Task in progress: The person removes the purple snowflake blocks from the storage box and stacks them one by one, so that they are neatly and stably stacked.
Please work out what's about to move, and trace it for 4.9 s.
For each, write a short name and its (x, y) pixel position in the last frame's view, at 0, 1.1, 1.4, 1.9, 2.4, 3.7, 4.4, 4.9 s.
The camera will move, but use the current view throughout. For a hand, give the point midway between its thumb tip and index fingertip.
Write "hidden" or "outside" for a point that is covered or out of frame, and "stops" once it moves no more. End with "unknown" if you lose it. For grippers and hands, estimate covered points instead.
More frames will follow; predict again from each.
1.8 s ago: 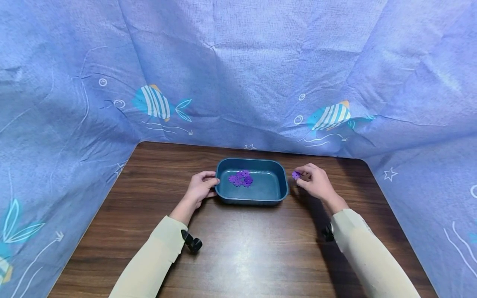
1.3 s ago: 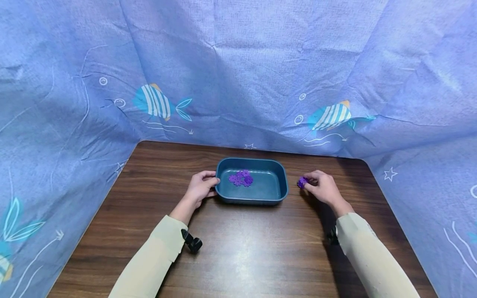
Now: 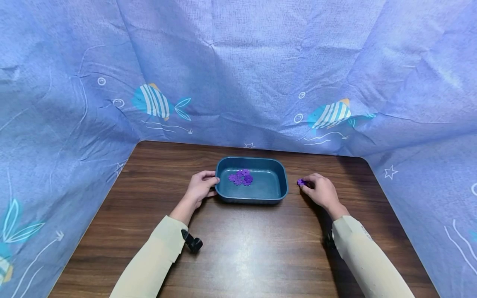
right hand: (305, 183) (301, 177) (293, 172) (272, 168) (257, 174) (248, 181) stops

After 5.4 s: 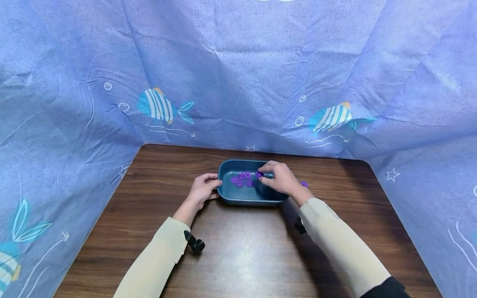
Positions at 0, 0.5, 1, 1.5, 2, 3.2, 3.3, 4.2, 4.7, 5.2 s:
purple snowflake block: (260, 175) (279, 172) (300, 175) (304, 181) stops
right hand: (259, 175) (280, 172) (302, 175) (306, 182) (307, 184) (307, 185) (307, 185) (289, 170) (268, 171) (253, 180)

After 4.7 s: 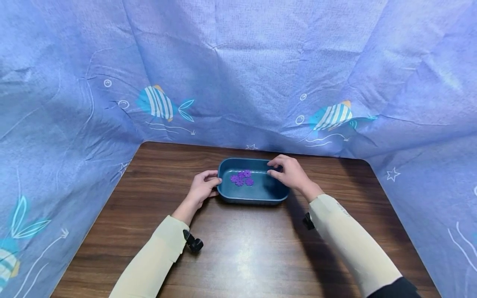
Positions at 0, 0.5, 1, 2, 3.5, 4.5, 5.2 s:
purple snowflake block: (249, 181) (249, 181) (249, 181) (250, 181) (261, 175) (291, 172) (304, 180)
right hand: (268, 170) (253, 179) (250, 183) (248, 184) (259, 176) (292, 172) (307, 182)

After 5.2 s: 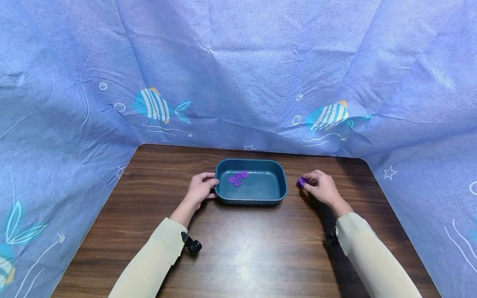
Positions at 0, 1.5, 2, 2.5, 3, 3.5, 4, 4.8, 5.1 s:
right hand: (305, 181) (304, 184) (303, 179) (288, 169) (265, 168) (251, 171) (245, 175) (244, 179) (245, 180)

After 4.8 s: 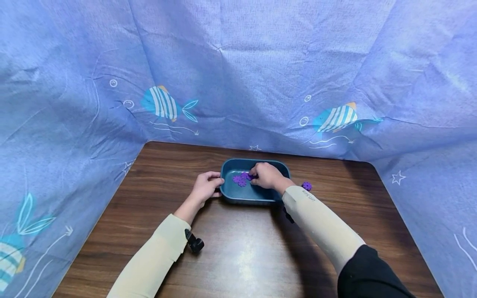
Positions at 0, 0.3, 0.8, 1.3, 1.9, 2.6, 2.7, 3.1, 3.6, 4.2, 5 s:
purple snowflake block: (250, 175) (251, 177) (251, 176) (258, 172) (274, 168) (299, 173) (301, 175) (306, 180) (306, 184) stops
right hand: (249, 179) (250, 180) (250, 178) (256, 174) (273, 170) (299, 174) (302, 176) (308, 181) (310, 185) stops

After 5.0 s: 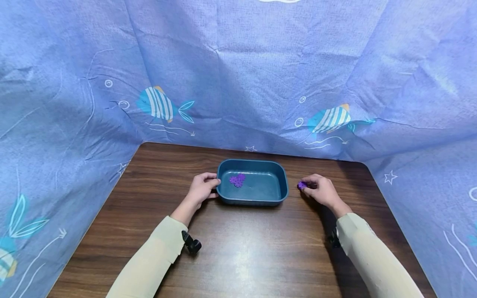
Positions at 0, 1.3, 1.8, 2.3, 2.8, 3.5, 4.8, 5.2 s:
right hand: (304, 186) (263, 171) (245, 177) (238, 182) (236, 184) (236, 184) (237, 185) (244, 179)

